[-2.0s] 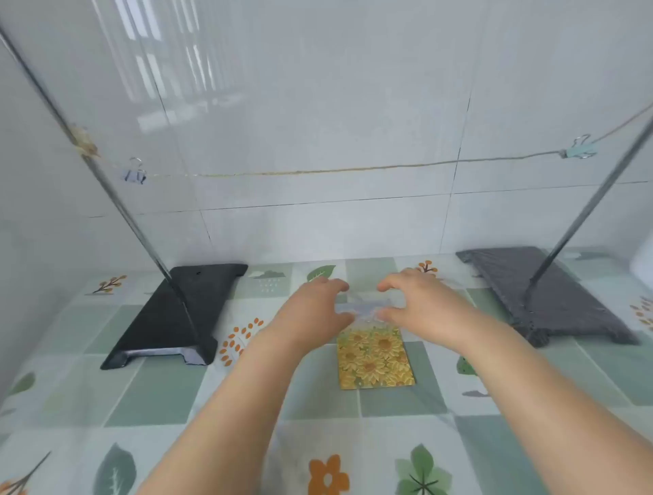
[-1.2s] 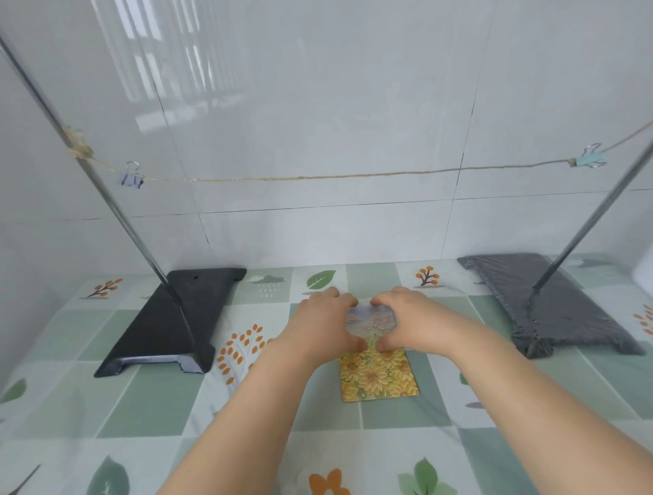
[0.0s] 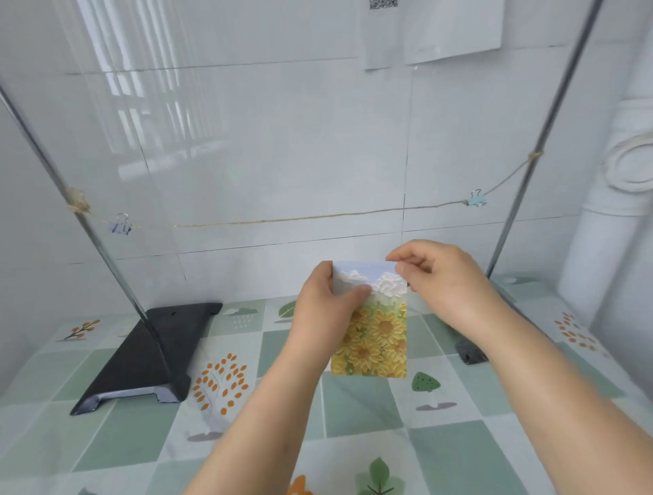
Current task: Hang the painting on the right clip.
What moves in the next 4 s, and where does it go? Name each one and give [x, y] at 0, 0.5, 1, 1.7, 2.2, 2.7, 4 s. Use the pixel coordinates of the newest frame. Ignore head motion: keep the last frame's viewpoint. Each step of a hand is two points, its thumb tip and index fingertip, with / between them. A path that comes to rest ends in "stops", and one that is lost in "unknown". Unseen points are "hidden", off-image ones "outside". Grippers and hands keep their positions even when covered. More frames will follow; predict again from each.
sunflower painting card: [370, 319] [393, 288] [388, 265] [379, 269] [364, 278] [337, 292] [331, 277]
teal binder clip: [476, 200] [476, 200] [479, 200] [447, 202] [414, 213] [378, 220] [357, 238]
left hand: [367, 284]/[354, 281] [386, 251]/[384, 261] [378, 226]/[376, 229] [370, 230]/[370, 233] [357, 244]/[359, 239] [326, 262]/[325, 263] [326, 256]/[328, 258]
right hand: [399, 262]/[385, 258] [481, 218]/[480, 203] [485, 203]/[475, 184] [455, 197]/[448, 189] [418, 208]/[412, 196] [381, 215]/[376, 204] [358, 233]/[351, 221]

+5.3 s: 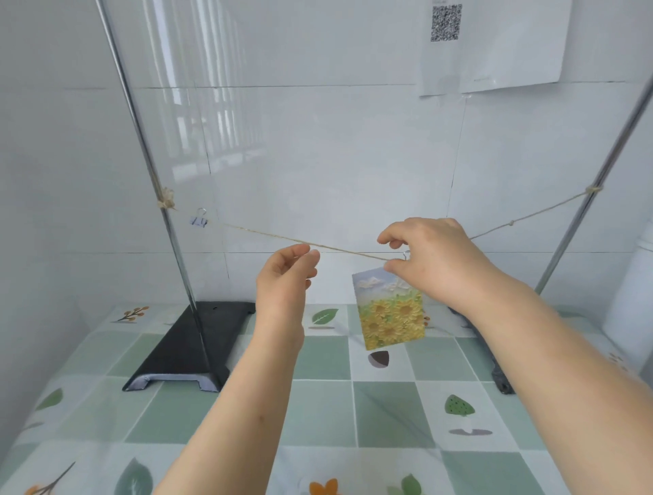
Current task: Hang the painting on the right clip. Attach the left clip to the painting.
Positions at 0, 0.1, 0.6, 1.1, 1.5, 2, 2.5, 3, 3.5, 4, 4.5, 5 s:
sunflower painting card: [390, 307] [386, 305] [392, 306] [392, 306] [392, 306] [392, 306] [392, 306] [391, 303] [390, 303] [382, 299] stops
purple binder clip: [200, 220] [200, 220] [200, 220] [211, 222] [257, 235] [319, 248] [350, 254] [360, 252] [362, 254] [364, 260] stops
left hand: [313, 253]/[311, 249] [298, 249]/[297, 245] [192, 220]/[213, 223] [202, 227]/[215, 225] [246, 239]/[259, 234] [310, 249]/[324, 248] [343, 257]/[354, 251] [359, 286]/[361, 272] [361, 289]/[361, 292] [355, 278]/[359, 281] [353, 275]/[356, 276] [353, 277]/[356, 277]
right hand: [385, 255]/[377, 234] [374, 252]/[368, 234] [345, 248]/[337, 237] [352, 250]/[344, 243] [359, 249]/[354, 243] [363, 235]/[362, 230] [351, 246]/[357, 234] [357, 243]/[362, 241] [359, 244]/[363, 241] [365, 247]/[370, 251] [365, 250]/[369, 255] [362, 251]/[366, 235]

